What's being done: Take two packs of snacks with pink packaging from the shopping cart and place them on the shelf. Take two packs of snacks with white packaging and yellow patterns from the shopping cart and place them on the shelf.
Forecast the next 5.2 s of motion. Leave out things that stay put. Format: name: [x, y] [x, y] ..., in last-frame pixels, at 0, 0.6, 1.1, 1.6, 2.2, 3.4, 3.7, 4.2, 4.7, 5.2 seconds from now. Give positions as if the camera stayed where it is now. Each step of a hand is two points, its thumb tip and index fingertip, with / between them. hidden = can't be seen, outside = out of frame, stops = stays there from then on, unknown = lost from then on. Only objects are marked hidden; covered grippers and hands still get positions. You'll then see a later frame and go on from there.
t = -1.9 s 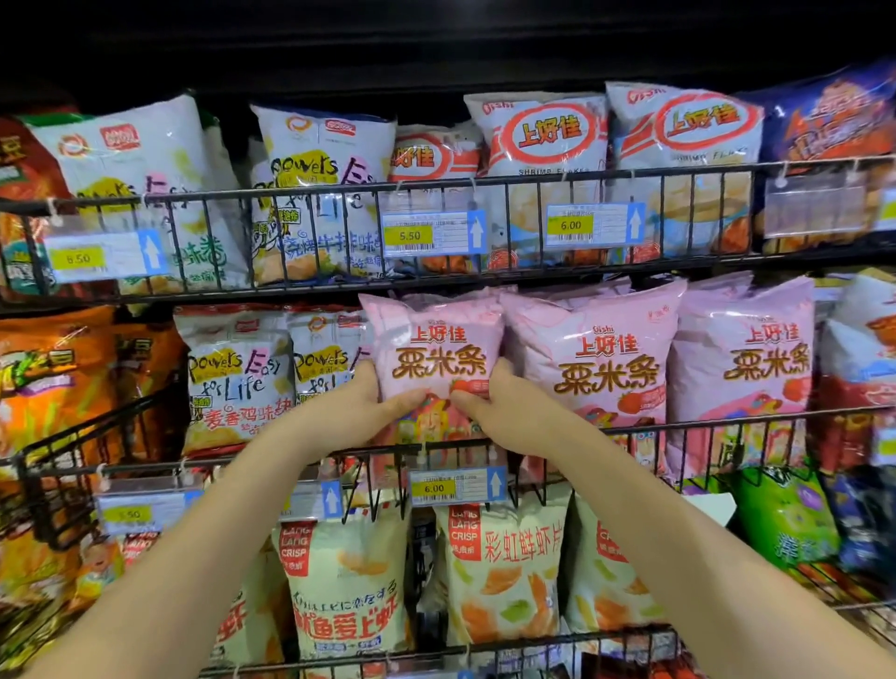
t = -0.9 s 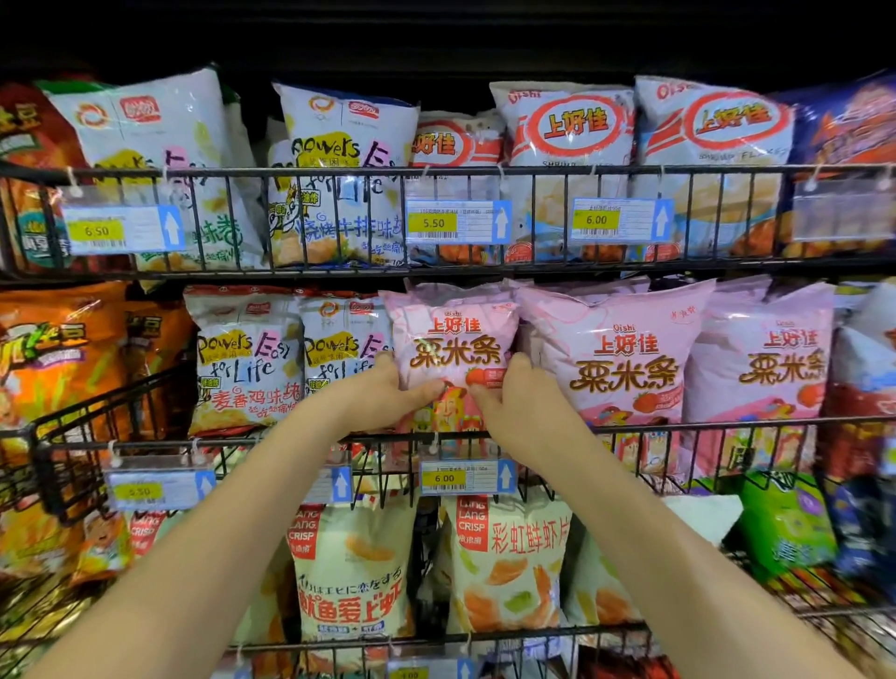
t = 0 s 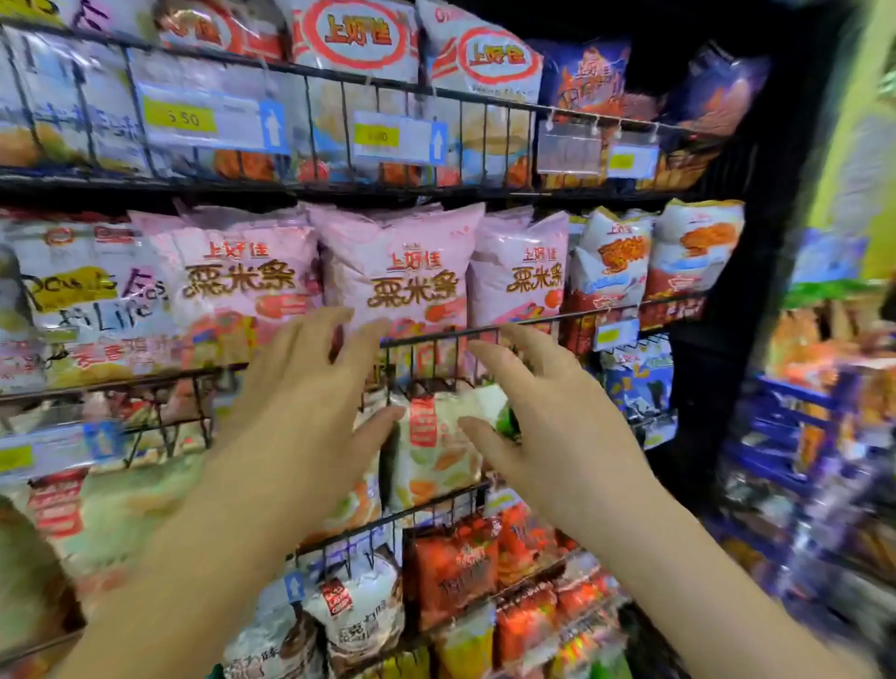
left hand: [387, 422]/[372, 334] outside/[892, 472] outside outside outside outside outside outside outside outside
right hand: [467, 424]/[478, 346] outside outside outside outside outside outside outside outside outside

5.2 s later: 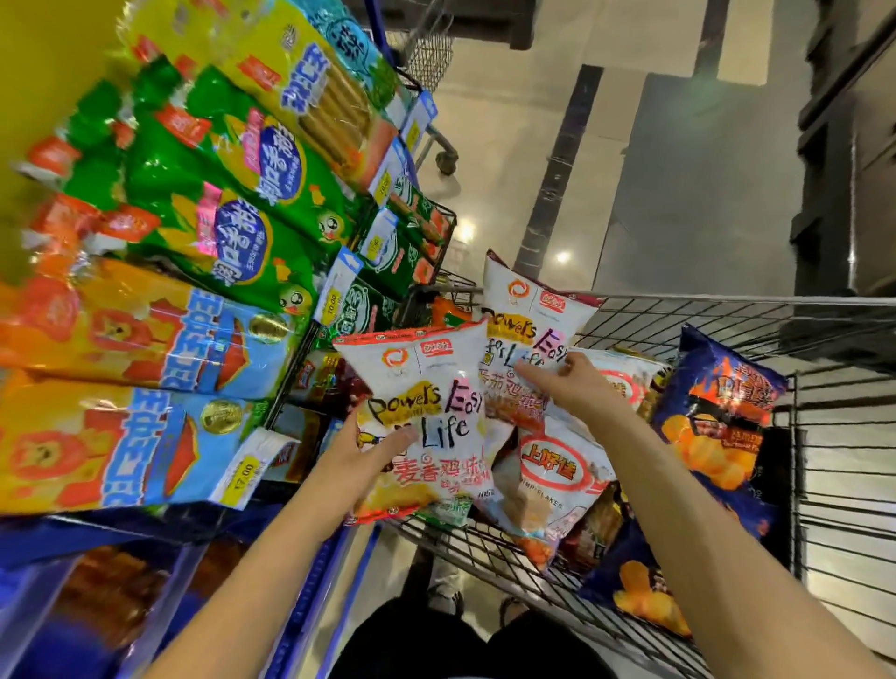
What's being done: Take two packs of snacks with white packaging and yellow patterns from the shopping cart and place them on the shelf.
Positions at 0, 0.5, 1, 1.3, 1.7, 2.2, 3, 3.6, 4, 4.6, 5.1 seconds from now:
white and yellow snack bag with bright red trim: [421, 419] [407, 420] [410, 422] [407, 455] [412, 624] outside hidden hidden hidden hidden hidden
white and yellow snack bag with maroon trim: [525, 343] [531, 343] [614, 404] [616, 444] [606, 506] outside hidden hidden hidden hidden hidden
left hand: [413, 425]/[395, 391] [406, 421]/[401, 396] [407, 438]/[404, 392] [380, 455]/[369, 394] [383, 632]/[369, 578] outside unknown
right hand: [517, 361]/[543, 363] [511, 360]/[522, 353] [611, 432]/[612, 394] [621, 479]/[623, 422] [634, 547]/[641, 499] outside unknown

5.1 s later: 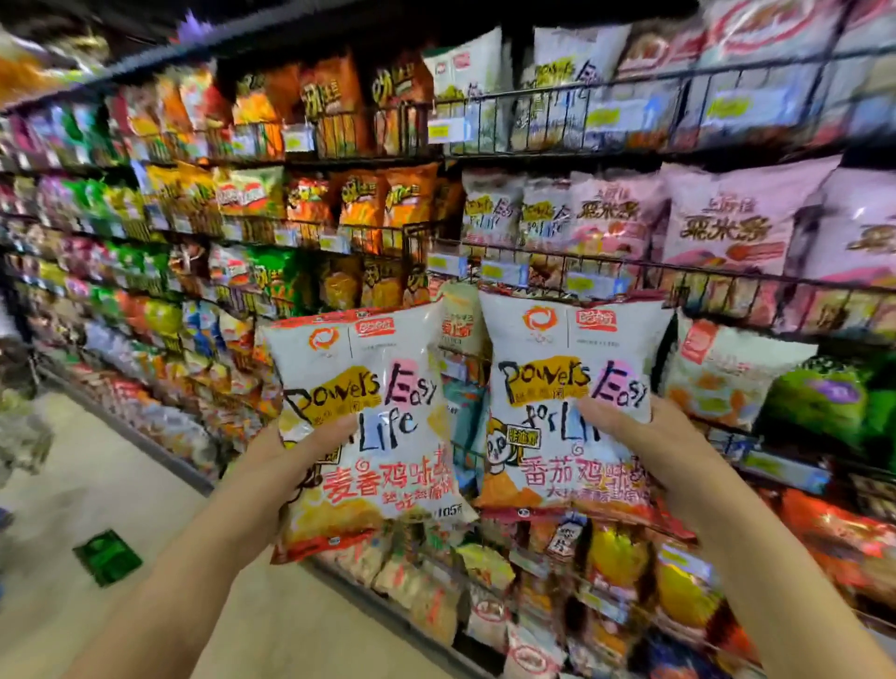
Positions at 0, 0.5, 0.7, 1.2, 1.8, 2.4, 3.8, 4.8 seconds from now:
white and yellow snack bag with bright red trim: [364, 427] [407, 274] [410, 254] [403, 197] [432, 173] [461, 204] [458, 216] [458, 216]
white and yellow snack bag with maroon trim: [571, 407] [515, 263] [498, 248] [474, 195] [504, 172] [517, 174] [494, 173] [516, 217]
left hand: [355, 415]/[348, 386] [407, 261]/[393, 262] [403, 238]/[400, 240] [393, 193]/[405, 187] [430, 184]/[429, 170] [453, 213]/[460, 193] [481, 197]/[494, 178] [519, 229]/[500, 240]
right hand: [580, 398]/[581, 365] [526, 258]/[544, 264] [513, 254]/[530, 243] [476, 200]/[522, 198] [513, 192]/[540, 181] [524, 195]/[555, 176] [509, 195]/[536, 176] [533, 227]/[557, 240]

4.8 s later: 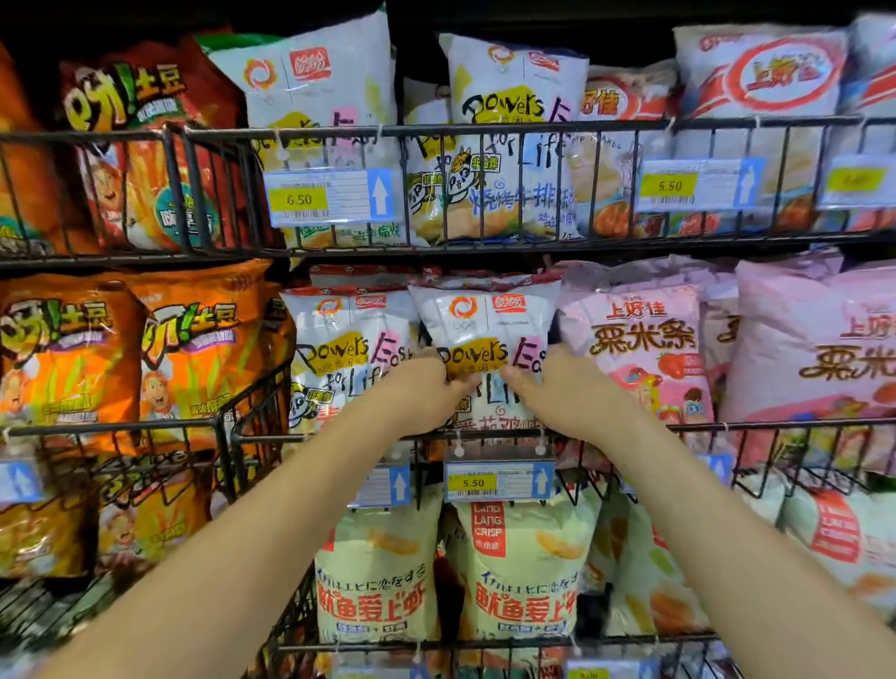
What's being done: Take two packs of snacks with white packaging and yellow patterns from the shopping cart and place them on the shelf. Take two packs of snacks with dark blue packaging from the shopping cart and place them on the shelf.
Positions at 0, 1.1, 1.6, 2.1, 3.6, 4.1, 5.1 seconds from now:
left hand: [476, 372]/[437, 392] [549, 498]/[532, 395] unknown
right hand: [505, 365]/[538, 377] [625, 552]/[642, 449] unknown

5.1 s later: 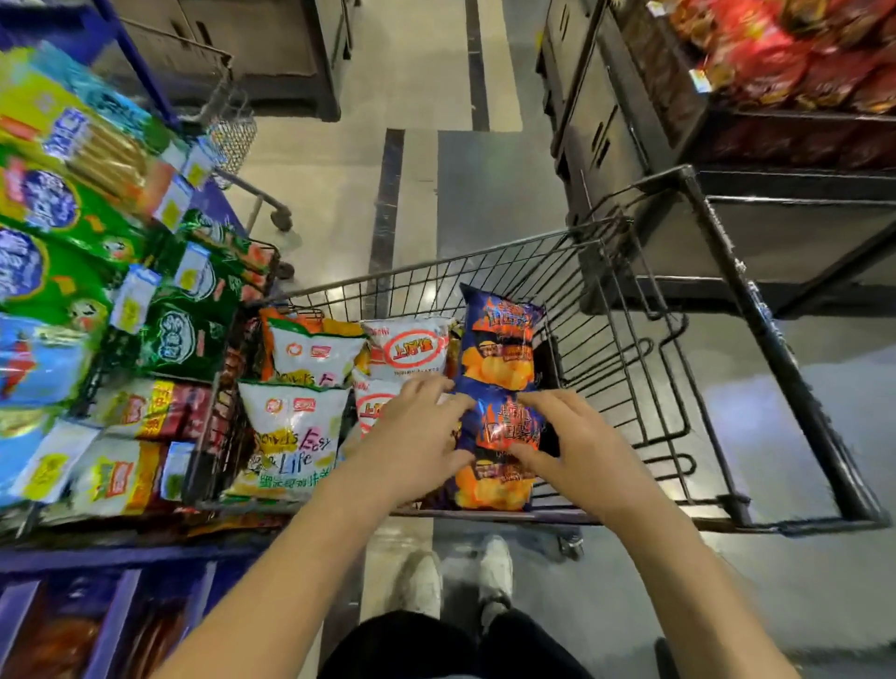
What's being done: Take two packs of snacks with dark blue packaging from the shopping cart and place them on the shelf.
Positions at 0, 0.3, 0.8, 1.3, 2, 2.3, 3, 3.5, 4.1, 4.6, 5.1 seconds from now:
dark blue barbecue potato chip bag: [497, 448] [497, 448] [497, 445] [488, 438] [412, 364] [398, 362] [353, 345] [302, 473] outside hidden hidden
dark blue barbecue potato chip bag: [498, 340] [498, 340] [498, 340] [498, 340] [499, 343] [494, 344] [510, 327] [459, 364] outside hidden hidden
left hand: [473, 450]/[475, 391] [475, 447]/[466, 399] [508, 468]/[476, 429] [505, 449]/[470, 425] [414, 347]/[385, 353] [391, 347]/[372, 352] [342, 335]/[330, 330] [300, 493]/[265, 445] unknown
right hand: [512, 445]/[520, 394] [519, 419]/[525, 377] [534, 410]/[535, 377] [552, 382]/[547, 363] [514, 333]/[528, 347] [494, 343]/[504, 350] [515, 331]/[519, 324] [480, 349]/[457, 325] outside unknown

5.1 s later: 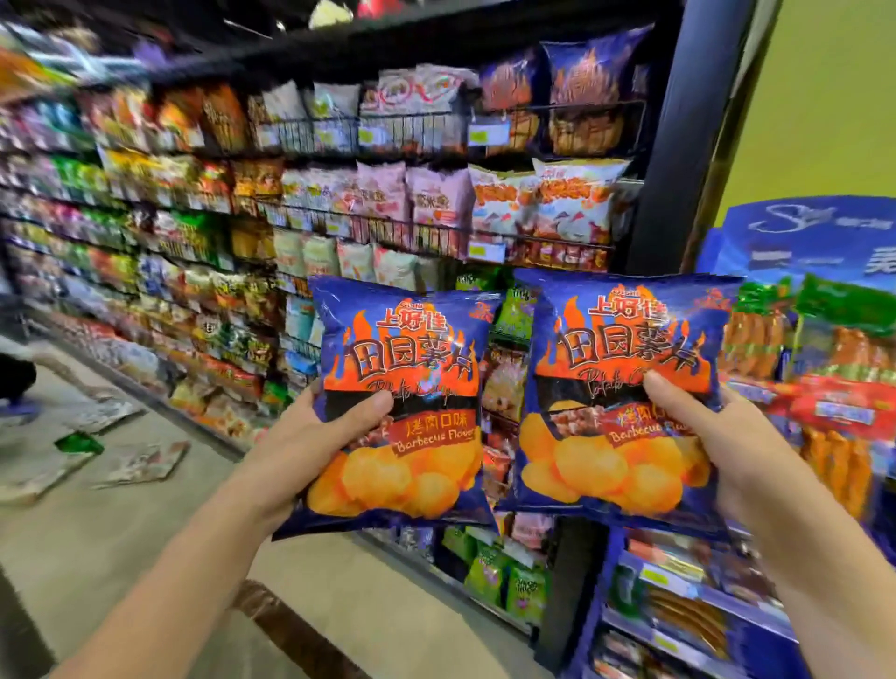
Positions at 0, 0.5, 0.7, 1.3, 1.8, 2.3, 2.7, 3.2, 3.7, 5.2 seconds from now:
dark blue barbecue potato chip bag: [400, 406] [414, 239] [420, 205] [421, 145] [436, 116] [456, 97] [465, 99] [467, 109] [467, 107] [499, 53]
dark blue barbecue potato chip bag: [620, 398] [563, 239] [550, 204] [529, 148] [550, 107] [590, 26] [598, 14] [600, 66] [601, 90] [572, 84]
left hand: [395, 410]/[381, 372] [407, 227]/[404, 226] [413, 196]/[415, 197] [411, 140]/[426, 136] [420, 111]/[441, 105] [448, 94]/[458, 88] [456, 95]/[464, 90] [459, 107]/[467, 101] [458, 105]/[469, 98] [485, 63]/[476, 34]
right hand: [653, 392]/[631, 372] [563, 216]/[569, 218] [542, 184]/[555, 182] [518, 129]/[531, 128] [541, 85]/[554, 88] [588, 18]/[599, 9] [585, 26]/[623, 2] [592, 65]/[609, 52] [585, 96]/[617, 90] [506, 67]/[534, 22]

